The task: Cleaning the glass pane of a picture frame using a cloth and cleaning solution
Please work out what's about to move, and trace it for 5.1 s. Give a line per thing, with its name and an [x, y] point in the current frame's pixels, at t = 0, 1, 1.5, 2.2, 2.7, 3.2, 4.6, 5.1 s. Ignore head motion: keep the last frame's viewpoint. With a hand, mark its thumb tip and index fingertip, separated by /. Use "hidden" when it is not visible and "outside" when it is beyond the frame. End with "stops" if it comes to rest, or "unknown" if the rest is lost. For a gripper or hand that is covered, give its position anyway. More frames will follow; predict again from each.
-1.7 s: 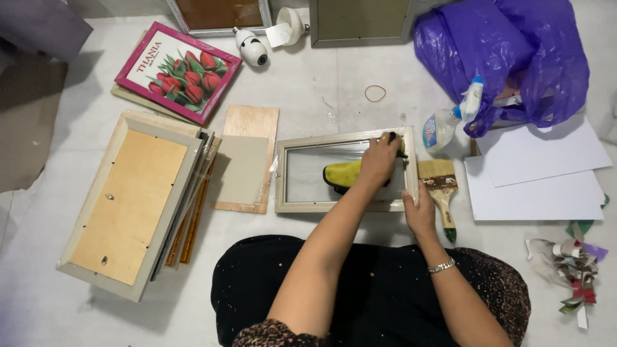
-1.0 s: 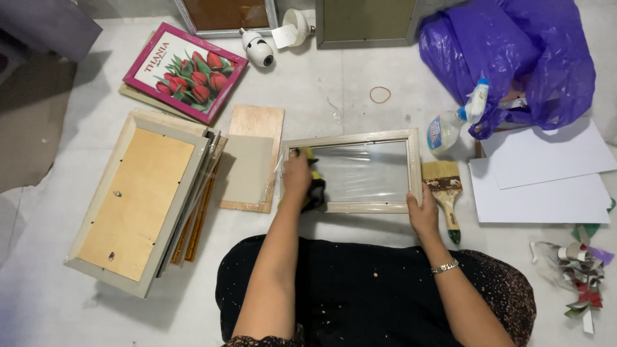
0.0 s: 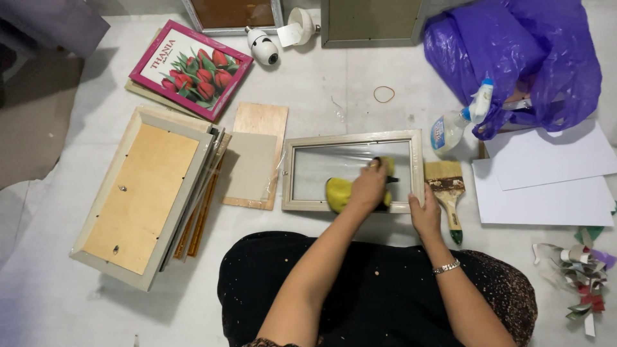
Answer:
yellow and black cleaning cloth: [353, 190] [368, 194] [294, 195] [368, 203] [296, 198] [293, 193] [360, 185] [291, 186]
left hand: [379, 182]/[384, 164] [404, 173]/[401, 166] [310, 181]/[315, 171] [400, 188]/[401, 183] [315, 186]/[320, 187] [322, 180]/[328, 178] [398, 193]/[407, 190] [310, 184]/[318, 181]

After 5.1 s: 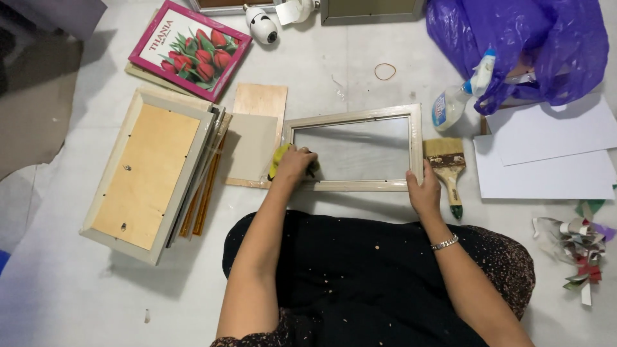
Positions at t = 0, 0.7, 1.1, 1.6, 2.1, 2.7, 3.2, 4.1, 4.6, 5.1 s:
yellow and black cleaning cloth: [289, 164] [303, 170] [311, 160] [328, 158] [361, 143] [354, 151] [342, 156] [303, 169] [299, 179] [287, 169]
left hand: [309, 162]/[317, 159] [322, 163]/[330, 161] [342, 163]/[350, 158] [358, 161]/[368, 158] [402, 141]/[410, 136] [391, 151]/[402, 150] [372, 166]/[381, 161] [318, 160]/[329, 151] [298, 172]/[306, 162] [295, 140]/[298, 129]

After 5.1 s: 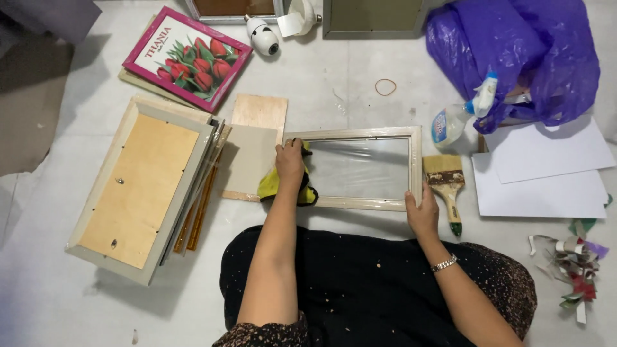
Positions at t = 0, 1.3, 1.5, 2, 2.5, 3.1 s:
yellow and black cleaning cloth: [287, 184] [309, 184] [300, 191] [384, 205] [394, 204] [443, 204]
beige picture frame with clear pane: [352, 168] [352, 171] [352, 171] [343, 178] stops
left hand: [296, 156]/[299, 145] [326, 183]/[334, 166] [294, 180]/[298, 163] [383, 197]/[369, 182] [395, 188]/[386, 186] [250, 183]/[243, 180]
right hand: [406, 193]/[422, 182] [405, 195]/[419, 184] [404, 195]/[417, 184] [403, 190]/[410, 188] [398, 194]/[406, 180] [417, 197]/[435, 177]

